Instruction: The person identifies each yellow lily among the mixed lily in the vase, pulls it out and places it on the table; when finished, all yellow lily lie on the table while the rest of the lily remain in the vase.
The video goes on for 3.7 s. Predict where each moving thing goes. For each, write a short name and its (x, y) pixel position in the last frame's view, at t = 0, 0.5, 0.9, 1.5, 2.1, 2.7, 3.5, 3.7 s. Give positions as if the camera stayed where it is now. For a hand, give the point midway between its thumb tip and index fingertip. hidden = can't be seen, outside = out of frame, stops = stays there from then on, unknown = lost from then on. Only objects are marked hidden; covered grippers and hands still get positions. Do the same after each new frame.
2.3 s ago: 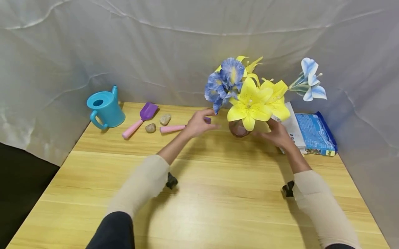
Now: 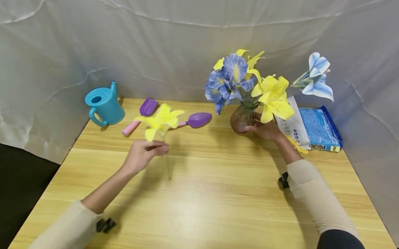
yellow lily: (161, 127) (128, 152) stops
yellow lily: (273, 99) (273, 99) (273, 99) (273, 99) (273, 99) (261, 109) (263, 100) (262, 98)
left hand: (169, 148) (129, 170) (123, 172) (135, 151) (224, 131) (246, 115) (249, 108) (248, 107)

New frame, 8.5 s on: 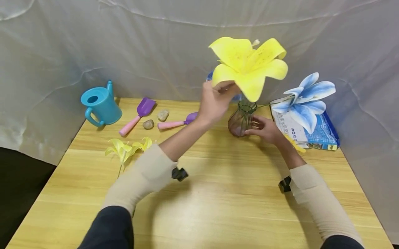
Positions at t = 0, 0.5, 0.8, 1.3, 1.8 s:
yellow lily: (249, 68) (194, 141) (180, 156) stops
left hand: (243, 84) (194, 154) (181, 168) (174, 172) (179, 136)

